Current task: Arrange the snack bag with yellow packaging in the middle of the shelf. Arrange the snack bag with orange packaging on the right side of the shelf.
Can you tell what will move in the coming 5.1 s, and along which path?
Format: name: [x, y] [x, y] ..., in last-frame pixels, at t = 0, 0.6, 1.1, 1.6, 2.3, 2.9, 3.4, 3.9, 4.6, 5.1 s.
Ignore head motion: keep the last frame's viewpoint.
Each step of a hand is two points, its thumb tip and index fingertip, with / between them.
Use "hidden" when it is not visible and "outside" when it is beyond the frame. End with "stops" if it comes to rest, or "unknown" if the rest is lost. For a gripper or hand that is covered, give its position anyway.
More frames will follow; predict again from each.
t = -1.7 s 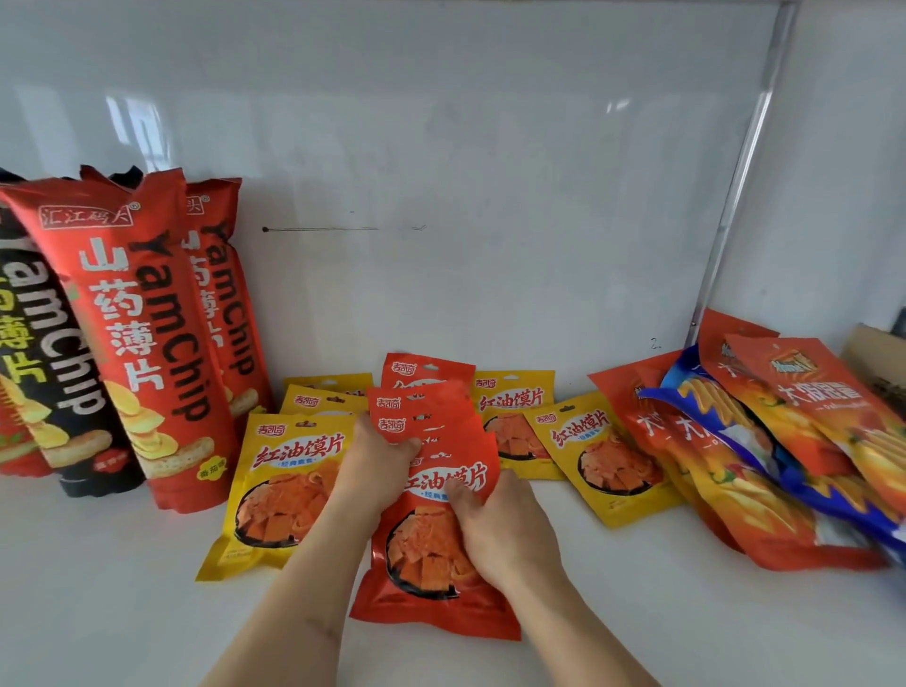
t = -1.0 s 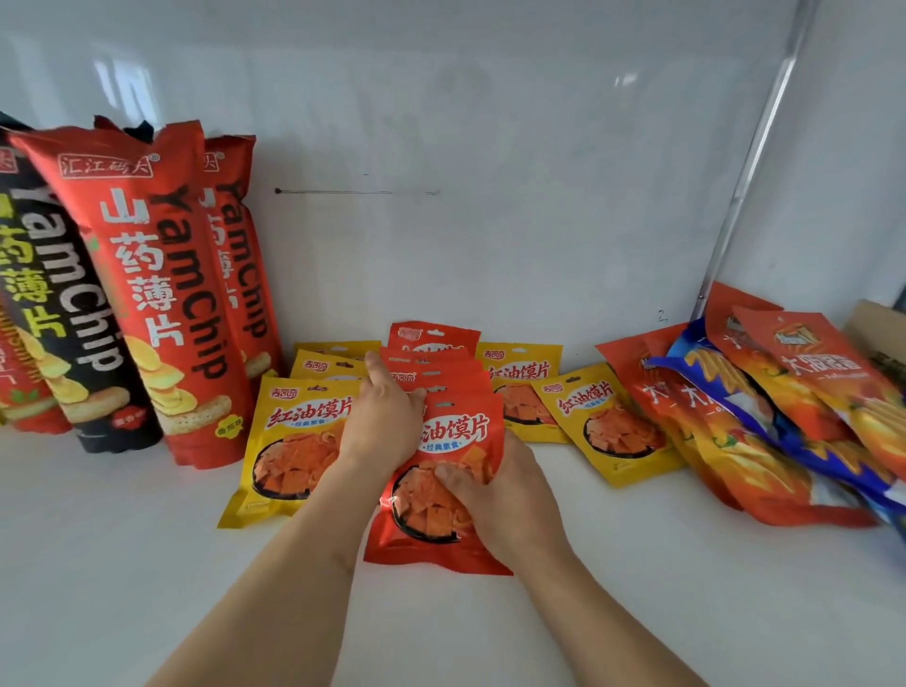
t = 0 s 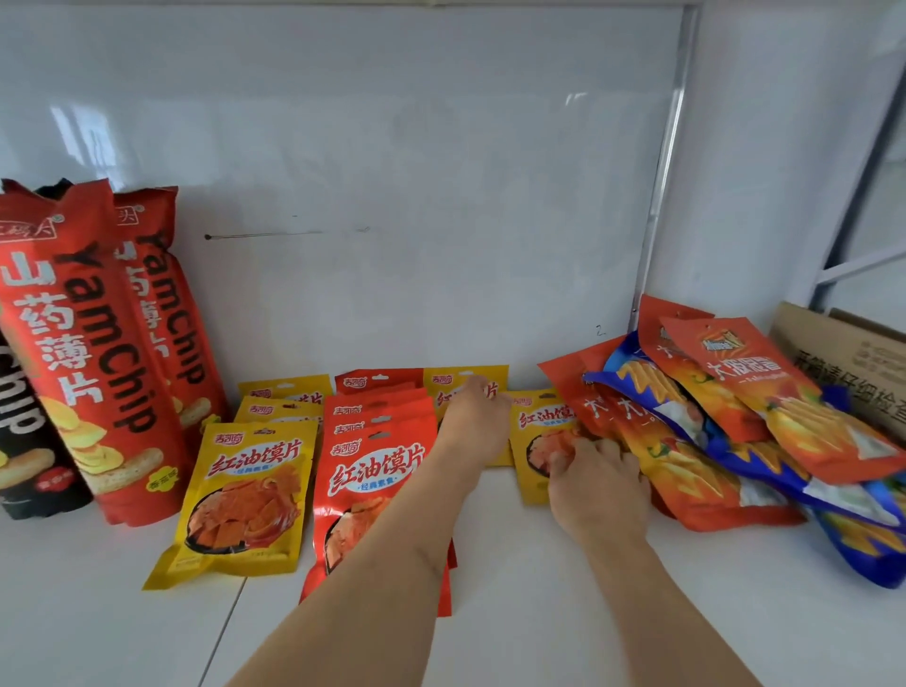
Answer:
yellow snack bag: [545, 442] [541, 463] [535, 460] [527, 459] [522, 445] [432, 436] [265, 515] [257, 550] [223, 547] [223, 547]
yellow snack bag: [464, 397] [511, 398] [507, 392] [501, 378] [505, 342] hidden hidden hidden hidden hidden
left hand: [502, 392]/[482, 375] [490, 379]/[478, 403] [491, 402]/[487, 426] [499, 406]/[500, 414] [477, 363]/[479, 386] [275, 426]/[284, 427] [137, 525]/[126, 541] [81, 555]/[57, 579] [312, 529]/[300, 539] [611, 475]/[605, 493]
right hand: [560, 448]/[575, 444] [575, 456]/[575, 450] [561, 454]/[564, 447] [564, 439]/[572, 442] [551, 429]/[547, 441] [452, 423]/[454, 451] [256, 508]/[249, 516] [256, 530]/[272, 552] [413, 538]/[426, 523] [714, 462]/[713, 446]

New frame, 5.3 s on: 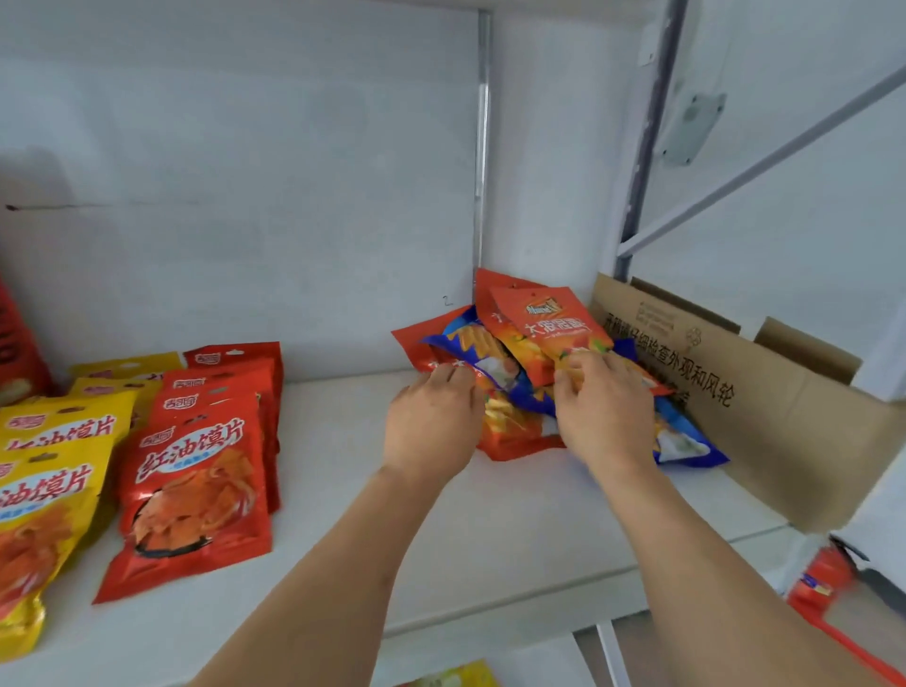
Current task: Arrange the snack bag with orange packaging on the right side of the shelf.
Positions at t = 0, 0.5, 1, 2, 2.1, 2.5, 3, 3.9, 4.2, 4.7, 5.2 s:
pair of orange chip bags: [559, 329] [560, 342] [564, 351] [459, 330] [431, 343] [390, 397] [400, 418] [371, 399] [359, 397] [344, 332] [327, 320]
orange chip bag: [507, 422] [507, 422] [507, 422] [507, 422] [507, 422] [507, 422] [507, 422] [496, 407] [503, 402] [432, 424] [411, 418]
left hand: [469, 393]/[462, 403] [532, 324]/[508, 312] [531, 286]/[522, 310] [435, 289]/[441, 292] [404, 305]/[409, 302] [355, 363]/[359, 362] [358, 384]/[363, 387] [322, 364]/[329, 364] [305, 364]/[311, 361] [308, 345]/[330, 357] [335, 362]/[332, 358]
right hand: [561, 370]/[569, 367] [602, 346]/[619, 348] [597, 355]/[622, 360] [506, 326]/[525, 315] [491, 333]/[516, 312] [479, 380]/[471, 396] [516, 365]/[522, 373] [502, 386]/[527, 378] [510, 386]/[527, 373] [441, 404]/[455, 384] [443, 361]/[454, 369]

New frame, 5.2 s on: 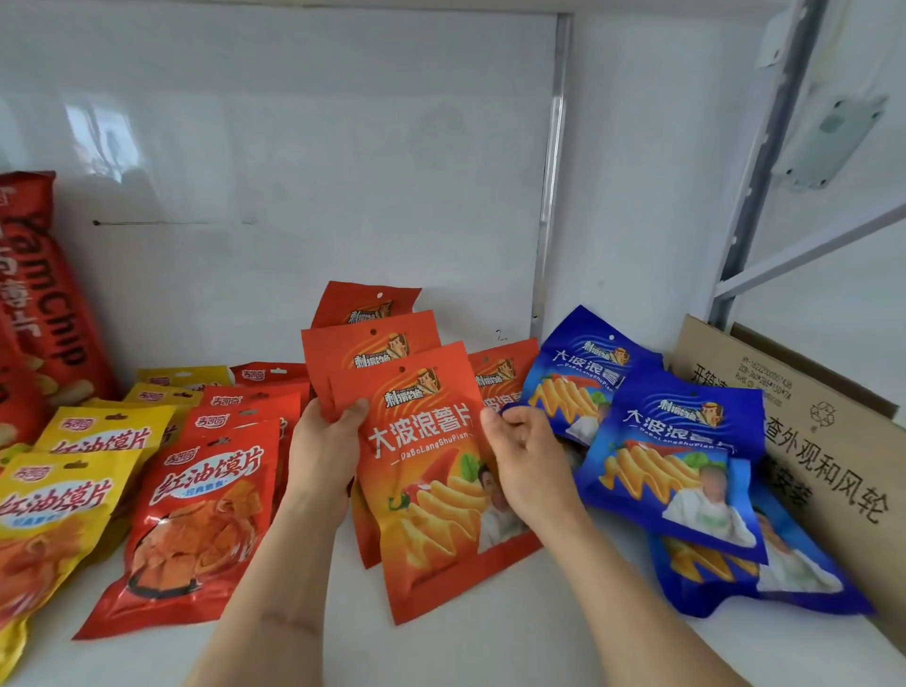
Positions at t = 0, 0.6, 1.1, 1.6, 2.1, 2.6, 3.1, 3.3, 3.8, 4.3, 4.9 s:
pair of orange chip bags: [368, 347] [364, 343] [357, 342] [344, 340] [328, 334] [316, 328] [330, 329] [332, 323] [352, 315] [352, 312] [380, 312]
orange chip bag: [436, 475] [434, 474] [420, 476] [412, 474] [407, 461] [399, 456] [347, 443] [348, 435] [382, 343] [377, 351] [387, 352]
orange chip bag: [503, 375] [508, 405] [505, 427] [509, 429] [543, 373] [529, 373] [452, 478] [453, 481] [445, 491] [437, 495] [402, 506]
left hand: [366, 396]/[363, 390] [358, 393]/[355, 386] [344, 390]/[345, 387] [334, 388]/[337, 389] [313, 383]/[315, 390] [305, 382]/[306, 387] [314, 379]/[317, 384] [313, 359]/[312, 377] [361, 364]/[335, 364] [355, 390]/[350, 386] [361, 391]/[358, 392]
right hand: [482, 409]/[496, 417] [534, 420]/[553, 424] [506, 436]/[564, 424] [528, 440]/[533, 445] [573, 394]/[573, 387] [558, 398]/[556, 389] [485, 486]/[502, 482] [483, 492]/[488, 477] [477, 501]/[472, 473] [450, 443]/[461, 437] [427, 461]/[441, 471]

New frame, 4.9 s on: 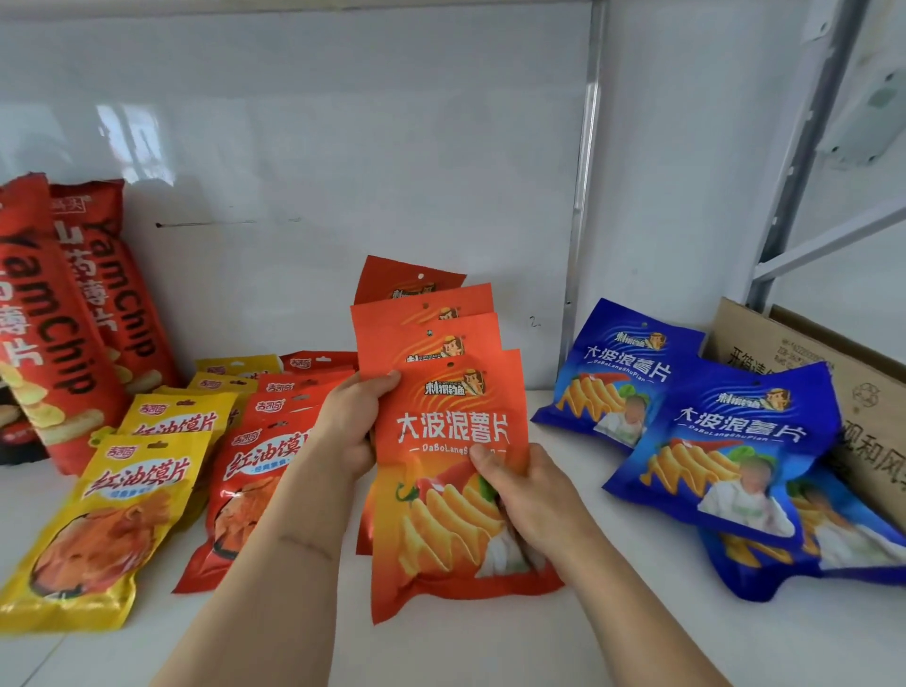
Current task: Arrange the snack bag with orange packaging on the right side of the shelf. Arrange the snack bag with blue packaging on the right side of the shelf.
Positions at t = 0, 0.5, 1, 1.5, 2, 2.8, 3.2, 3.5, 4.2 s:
pair of orange chip bags: [420, 302] [416, 331] stops
orange chip bag: [432, 340] [430, 364] [422, 357] [428, 346] stops
orange chip bag: [453, 482] [425, 482] [425, 471] [424, 456] stops
blue chip bag: [619, 375] [619, 375] [619, 375] [619, 375] [619, 375] [618, 370] [612, 372] [606, 348] [590, 301]
blue chip bag: [726, 446] [726, 446] [726, 446] [726, 446] [726, 446] [705, 441] [706, 435] [682, 417] [630, 408]
left hand: [407, 376]/[403, 377] [405, 380]/[380, 382] [400, 370]/[354, 355] [414, 379]/[402, 359] [592, 410]/[587, 402] [587, 369]/[559, 386] [599, 369]/[586, 388] [604, 346]/[611, 373] [606, 381]/[594, 381]
right hand: [474, 440]/[485, 450] [438, 447]/[479, 457] [439, 440]/[484, 442] [481, 443]/[524, 436] [675, 444]/[679, 443] [771, 450]/[824, 439] [759, 443]/[803, 443] [730, 424]/[761, 418] [741, 413]/[760, 410]

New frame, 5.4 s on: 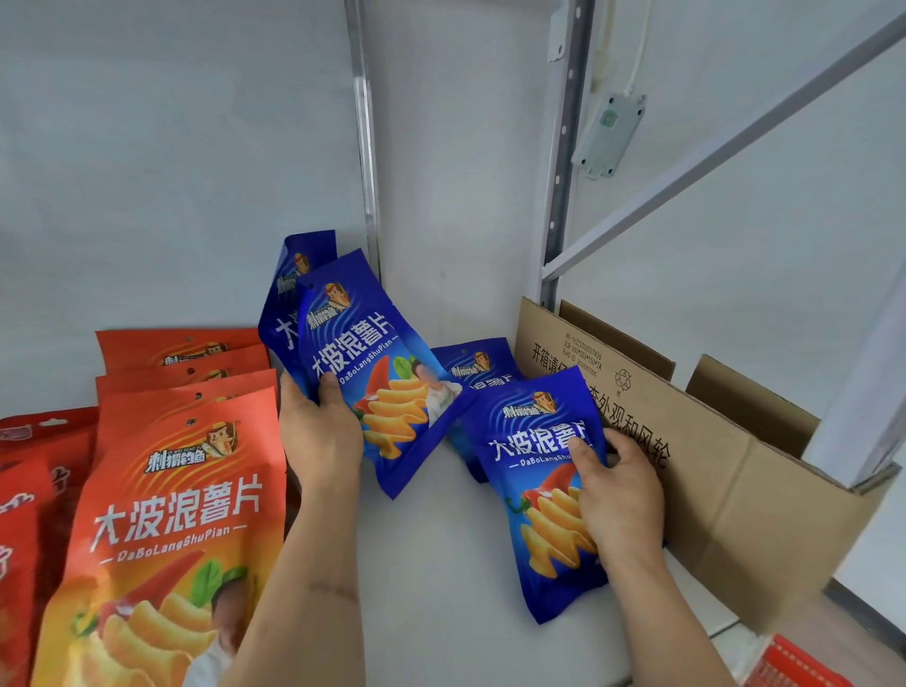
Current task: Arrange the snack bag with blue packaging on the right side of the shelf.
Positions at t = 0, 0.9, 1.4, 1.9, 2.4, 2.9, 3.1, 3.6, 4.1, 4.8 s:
blue chip bag: [293, 297] [378, 305] [376, 311] [366, 313] [356, 312] [350, 312] [343, 309] [360, 311] [387, 309] [419, 327]
blue chip bag: [371, 368] [418, 338] [415, 341] [399, 339] [390, 338] [383, 341] [379, 339] [395, 340] [419, 335] [467, 342]
blue chip bag: [549, 489] [480, 473] [463, 478] [460, 463] [460, 464] [449, 468] [444, 468] [432, 488] [448, 365] [491, 362]
blue chip bag: [477, 375] [477, 375] [477, 375] [477, 375] [504, 366] [512, 341] [532, 313] [526, 454] [521, 496] [549, 476]
left hand: [322, 373]/[301, 356] [380, 375]/[389, 379] [409, 391]/[392, 385] [387, 398]/[378, 387] [380, 399]/[370, 390] [372, 399]/[362, 387] [369, 398]/[359, 385] [382, 393]/[379, 382] [401, 374]/[395, 383] [449, 386]/[445, 410]
right hand: [579, 431]/[597, 424] [506, 413]/[523, 409] [483, 417]/[504, 412] [506, 369]/[520, 373] [497, 408]/[527, 404] [515, 370]/[541, 355] [539, 341]/[570, 314] [518, 420]/[542, 408] [497, 473]/[524, 453] [517, 457]/[534, 438]

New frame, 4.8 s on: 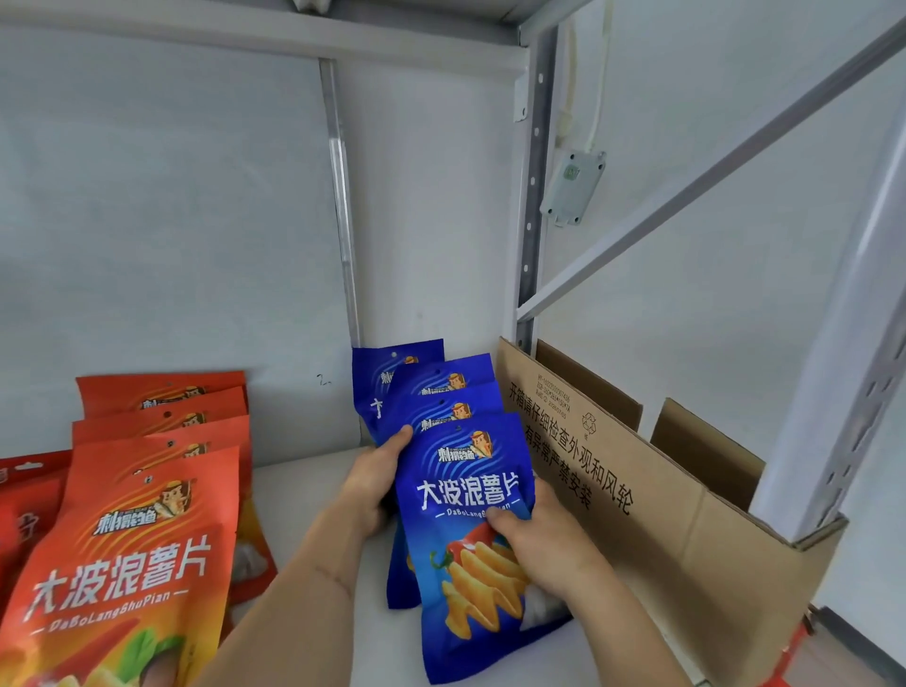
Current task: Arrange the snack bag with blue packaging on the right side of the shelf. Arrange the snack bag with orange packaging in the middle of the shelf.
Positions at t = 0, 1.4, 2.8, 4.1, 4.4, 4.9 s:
pair of orange chip bags: [163, 407] [163, 407] [163, 407] [173, 409] [173, 410] [248, 396]
orange chip bag: [167, 441] [167, 441] [167, 441] [177, 450] [178, 449] [251, 433]
orange chip bag: [125, 581] [125, 581] [125, 581] [143, 640] [157, 627] [245, 597]
blue chip bag: [394, 368] [428, 372] [441, 368] [394, 379] stops
blue chip bag: [442, 382] [435, 402] [445, 388] [406, 394] stops
blue chip bag: [450, 409] [438, 412] [447, 411] [410, 415] stops
blue chip bag: [478, 535] [484, 533] [491, 521] [469, 534] stops
left hand: [422, 427]/[420, 451] [443, 462]/[413, 455] [435, 457]/[400, 458] [150, 506]/[96, 500] [172, 499]/[115, 491] [228, 483]/[214, 477]
right hand: [485, 502]/[505, 481] [490, 461]/[513, 451] [510, 500]/[543, 468] [145, 545]/[192, 525] [166, 534]/[199, 515] [274, 495]/[287, 491]

